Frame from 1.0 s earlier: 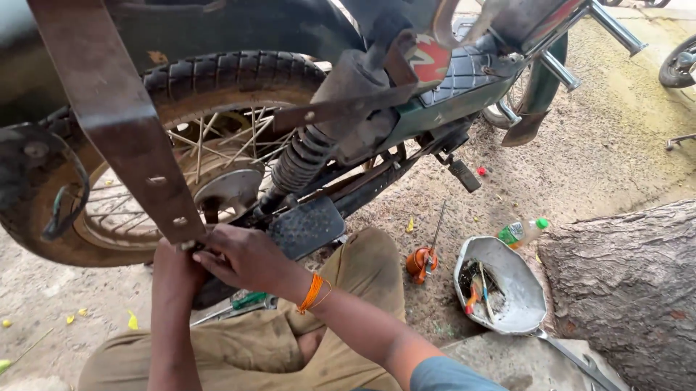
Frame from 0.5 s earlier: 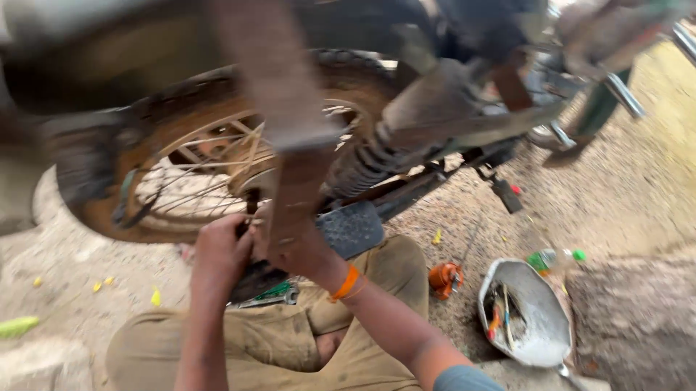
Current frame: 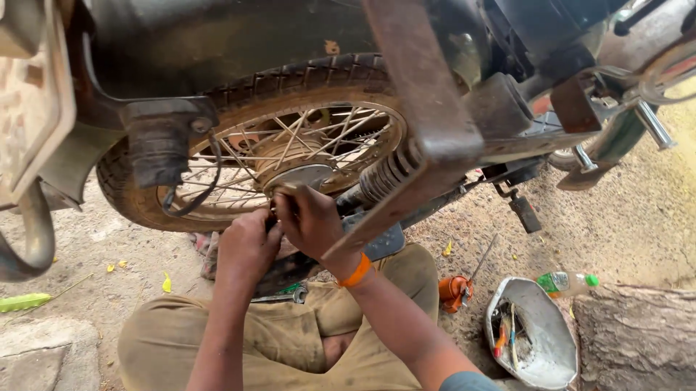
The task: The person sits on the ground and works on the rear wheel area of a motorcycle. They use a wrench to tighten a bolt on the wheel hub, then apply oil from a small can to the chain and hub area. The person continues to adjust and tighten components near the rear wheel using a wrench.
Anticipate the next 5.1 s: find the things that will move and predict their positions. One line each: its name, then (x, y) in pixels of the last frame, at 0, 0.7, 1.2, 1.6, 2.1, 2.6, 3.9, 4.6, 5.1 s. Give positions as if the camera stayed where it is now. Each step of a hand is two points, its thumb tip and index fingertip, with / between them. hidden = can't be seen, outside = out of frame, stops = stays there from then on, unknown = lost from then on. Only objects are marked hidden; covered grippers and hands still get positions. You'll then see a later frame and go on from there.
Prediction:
metal open-ended wrench: (276, 199) (293, 232) (283, 193) (311, 232) hidden hidden (287, 193) (286, 202) (309, 230)
left hand: (281, 223)/(271, 218) (274, 221)/(272, 219) (272, 223)/(266, 230) (275, 225)/(270, 227) (268, 227)/(266, 220) stops
right hand: (277, 199)/(284, 194) (289, 235)/(292, 226) (279, 196)/(283, 192) (308, 229)/(307, 224) (276, 189)/(280, 185) (276, 187)/(282, 181) (282, 187)/(285, 188) (282, 204)/(287, 208) (300, 225)/(300, 228)

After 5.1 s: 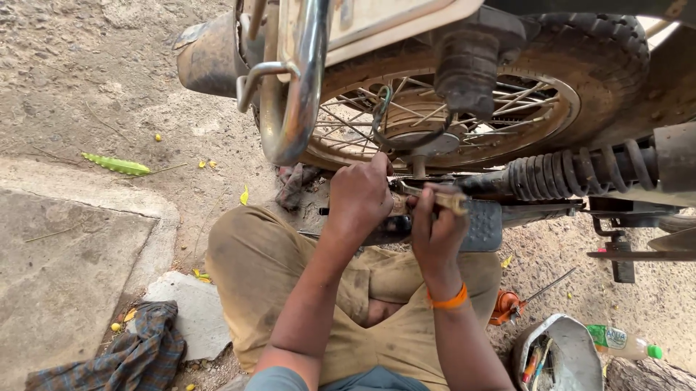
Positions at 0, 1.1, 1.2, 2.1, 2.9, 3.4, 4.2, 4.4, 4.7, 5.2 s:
metal open-ended wrench: (431, 195) (415, 198) (415, 195) (414, 163) (424, 195) (417, 147) (424, 165) (426, 170) (419, 204) (416, 151)
right hand: (425, 188)/(420, 191) (411, 193)/(411, 193) (411, 167)/(411, 174) (403, 148)/(405, 150) (420, 188)/(415, 185) (413, 141)/(410, 140) (411, 136)/(409, 137) (424, 161)/(415, 163) (418, 201)/(416, 193) (417, 141)/(413, 149)

